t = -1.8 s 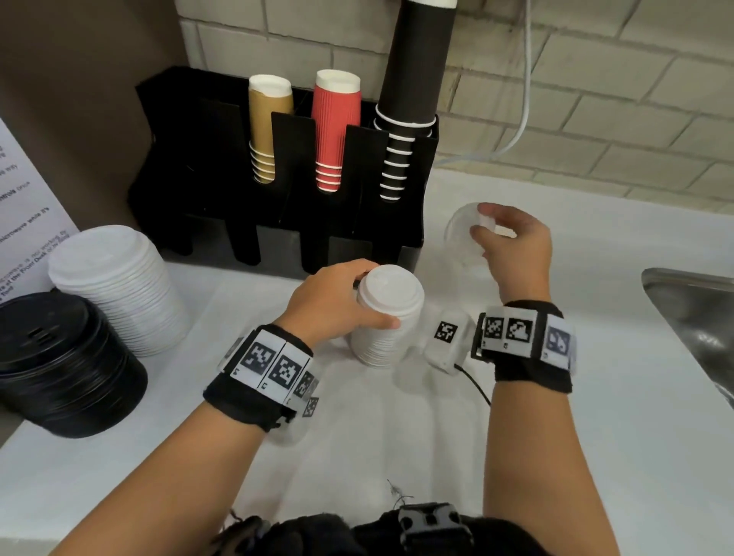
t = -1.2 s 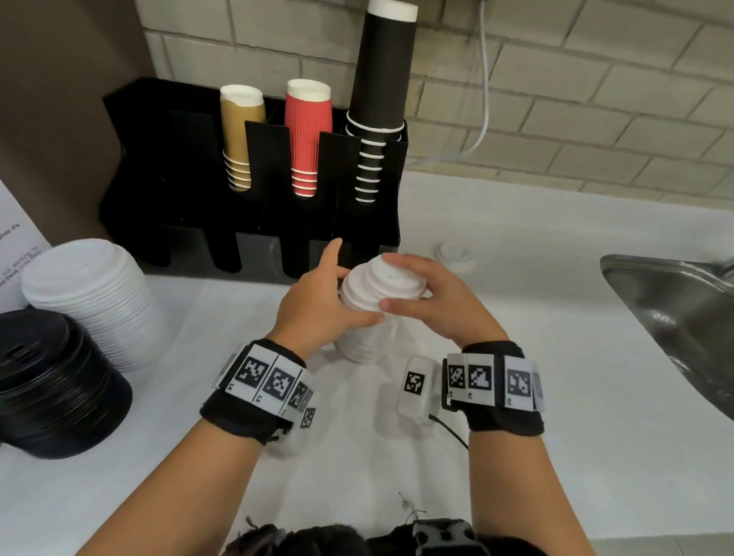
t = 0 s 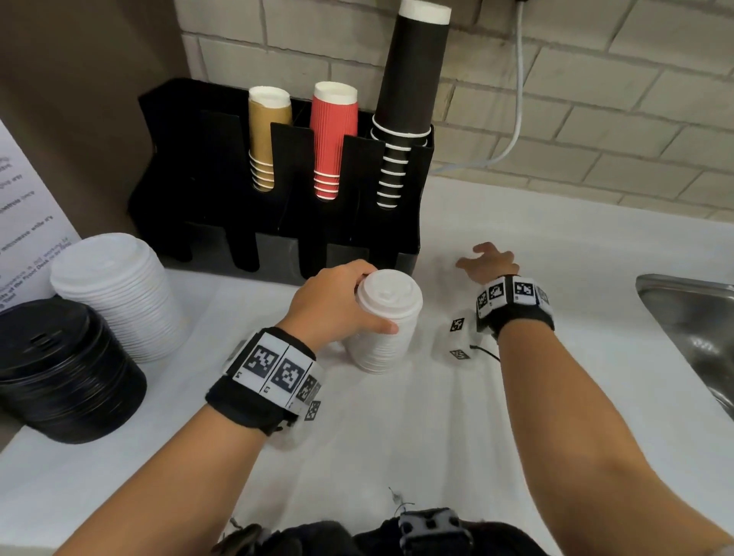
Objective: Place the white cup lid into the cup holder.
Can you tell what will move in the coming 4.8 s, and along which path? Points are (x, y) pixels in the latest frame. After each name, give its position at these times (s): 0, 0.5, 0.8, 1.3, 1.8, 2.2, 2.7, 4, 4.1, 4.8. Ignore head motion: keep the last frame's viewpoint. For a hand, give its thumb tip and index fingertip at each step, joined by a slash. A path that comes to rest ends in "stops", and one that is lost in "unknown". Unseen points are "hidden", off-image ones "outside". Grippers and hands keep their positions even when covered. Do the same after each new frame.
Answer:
white cup lid: (466, 264) (455, 260) (448, 258) (396, 289) (390, 294) (391, 290) (425, 280) hidden hidden hidden
stack of small white lids: (384, 324) (384, 324) (384, 324) (384, 324) (384, 324) (384, 327) (415, 319) (308, 305) stops
small bunch of white lids: hidden hidden hidden hidden hidden hidden hidden (52, 304) (34, 307) (130, 171)
left hand: (399, 329)/(383, 280) (399, 329)/(383, 281) (399, 332)/(383, 277) (401, 331)/(356, 235) (401, 327)/(350, 235) (392, 332)/(366, 287) (400, 280)/(402, 314) (203, 259)/(266, 237) (197, 256)/(261, 238) (148, 178)/(166, 169)
right hand: (459, 263)/(476, 256) (466, 273)/(482, 266) (446, 247)/(443, 243) (382, 293)/(382, 271) (372, 303)/(371, 275) (372, 308)/(377, 262) (412, 288)/(404, 251) (241, 301)/(238, 232) (230, 307)/(230, 238) (223, 214)/(249, 151)

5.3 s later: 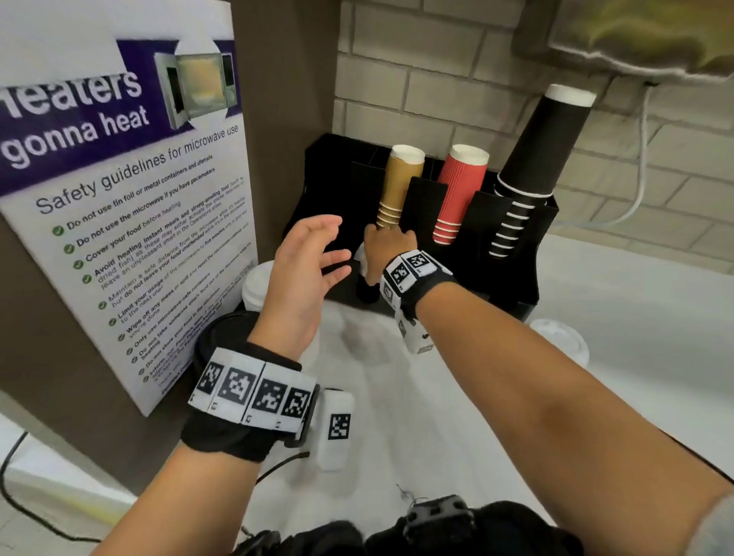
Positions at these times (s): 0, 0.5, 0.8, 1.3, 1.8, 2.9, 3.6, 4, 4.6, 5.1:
small bunch of white lids: (364, 259) (372, 271) (377, 277) stops
small bunch of white lids: hidden hidden hidden hidden (564, 314) (423, 323) (409, 314) (414, 305) (408, 302) (395, 214)
left hand: (328, 227)/(341, 216) (331, 232)/(345, 223) (332, 237)/(345, 230) (379, 265)/(393, 257) (399, 271)/(415, 264) (397, 278)/(421, 283) (382, 285)/(379, 257) (409, 274)/(415, 276) (406, 270)/(417, 276) (339, 216)/(341, 217)
right hand: (369, 262)/(373, 235) (370, 299)/(359, 258) (362, 278)/(363, 261) (510, 344)/(542, 304) (518, 328)/(554, 285) (395, 333)/(404, 273) (376, 340)/(385, 278) (383, 338)/(393, 271) (386, 334)/(394, 266) (377, 248)/(390, 196)

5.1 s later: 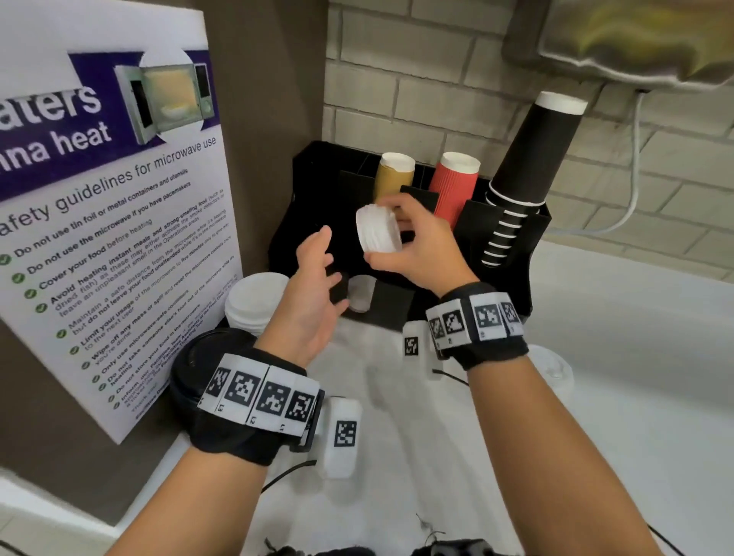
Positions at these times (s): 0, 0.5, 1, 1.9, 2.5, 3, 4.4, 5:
small bunch of white lids: (378, 229) (355, 287) (361, 287) (376, 288) (376, 288) (376, 288) hidden hidden
small bunch of white lids: hidden hidden hidden hidden (504, 324) (444, 324) (358, 271) (357, 279)
left hand: (323, 229)/(328, 229) (305, 240)/(339, 251) (309, 244)/(344, 254) (368, 292)/(381, 292) (457, 341)/(441, 283) (451, 353)/(429, 279) (314, 238)/(326, 228) (319, 247)/(332, 237)
right hand: (364, 260)/(378, 207) (359, 295)/(360, 261) (356, 308)/(353, 264) (497, 366)/(524, 329) (469, 336)/(490, 280) (435, 336)/(434, 283) (363, 288)/(363, 251) (362, 287)/(360, 267)

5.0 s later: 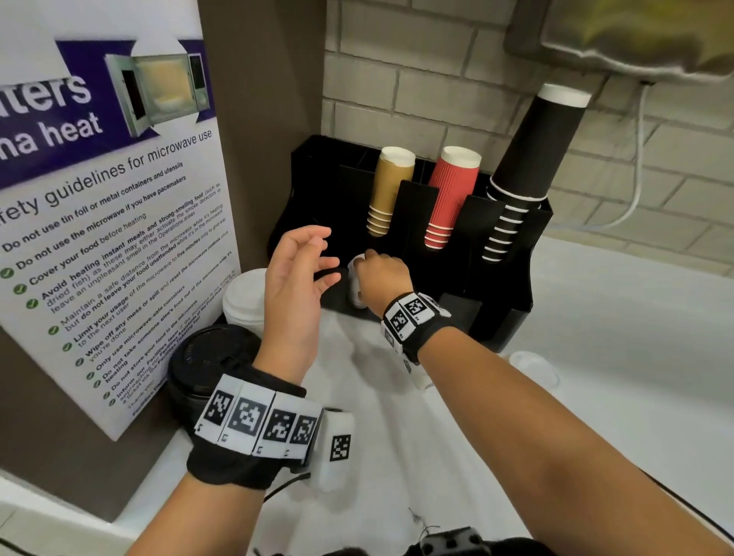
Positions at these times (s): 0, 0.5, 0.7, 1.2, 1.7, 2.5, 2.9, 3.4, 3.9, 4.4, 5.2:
small bunch of white lids: (357, 275) (377, 269) (377, 269) (377, 269) (377, 269) (377, 269) (377, 269) (377, 269) hidden hidden hidden
small bunch of white lids: hidden hidden hidden (535, 345) (460, 327) (448, 324) (435, 311) (396, 229) (358, 259) (355, 266) (379, 261)
left hand: (317, 242)/(331, 231) (360, 267)/(373, 259) (377, 285)/(390, 278) (418, 302)/(425, 287) (454, 357)/(443, 278) (453, 369)/(435, 276) (439, 354)/(419, 266) (358, 262)/(338, 227) (337, 269)/(336, 250) (338, 273)/(338, 255) (383, 301)/(392, 292)
right hand: (361, 283)/(360, 263) (472, 299)/(481, 279) (497, 370)/(524, 335) (497, 357)/(525, 312) (445, 338)/(439, 281) (436, 343)/(435, 287) (420, 337)/(429, 277) (380, 247)/(399, 202) (362, 276)/(364, 239) (364, 278)/(360, 249) (510, 360)/(521, 337)

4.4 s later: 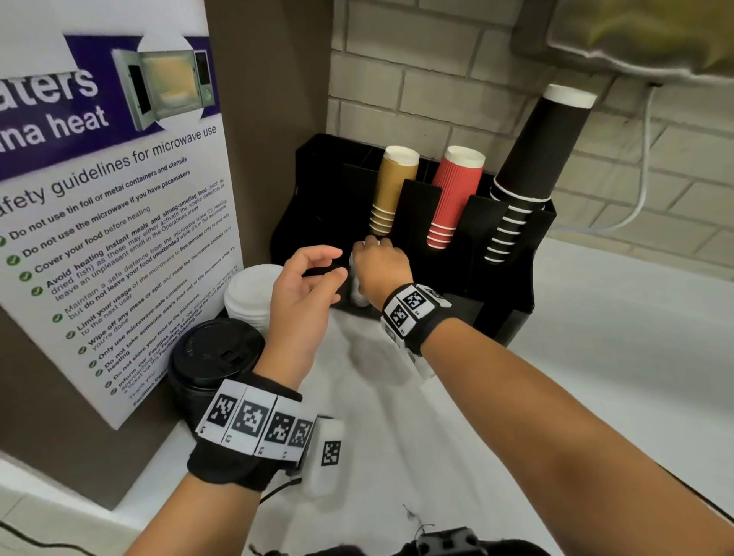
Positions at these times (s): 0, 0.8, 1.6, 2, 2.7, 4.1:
small bunch of white lids: (357, 264) (380, 258) (380, 258) (380, 258) (380, 258) hidden
small bunch of white lids: hidden hidden (465, 321) (437, 321) (416, 306) (361, 254)
left hand: (338, 270)/(339, 252) (383, 298)/(392, 290) (464, 371)/(442, 281) (455, 370)/(433, 274) (450, 362)/(416, 264) (335, 265)/(361, 264)
right hand: (365, 277)/(363, 247) (510, 361)/(521, 338) (436, 342)/(453, 284) (424, 338)/(426, 276) (399, 329)/(408, 274) (364, 262)/(370, 247)

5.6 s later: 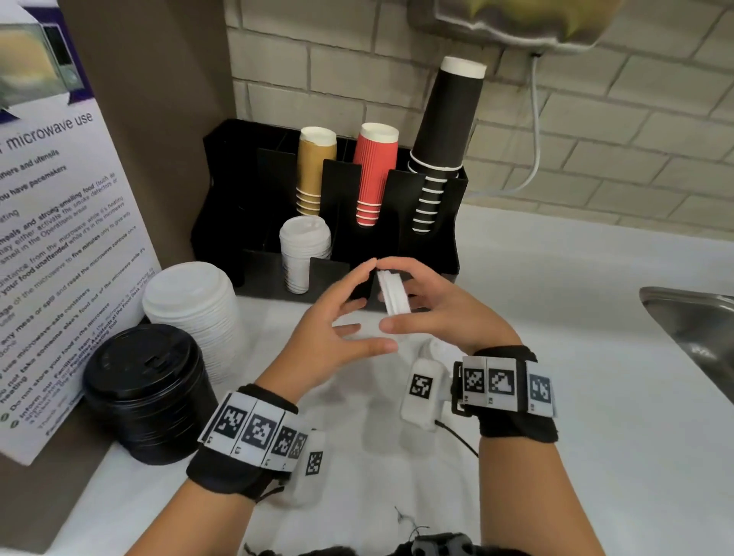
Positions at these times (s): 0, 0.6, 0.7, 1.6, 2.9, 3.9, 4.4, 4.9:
stack of small white lids: (442, 353) (442, 353) (442, 353) (442, 353) (442, 353) (433, 351) (369, 302) (344, 305)
small bunch of white lids: (393, 295) (336, 245) (333, 210) (291, 230) (304, 225) stops
left hand: (397, 343)/(376, 259) (342, 297)/(305, 235) (310, 274)/(289, 239) (297, 279)/(298, 257) (299, 286)/(301, 265) (334, 291)/(343, 279) (378, 343)/(355, 261) (361, 340)/(345, 257)
right hand: (376, 327)/(373, 266) (327, 262)/(339, 217) (319, 224)/(337, 185) (299, 246)/(301, 217) (337, 231)/(310, 216) (419, 376)/(429, 334) (359, 328)/(353, 272) (347, 312)/(337, 258)

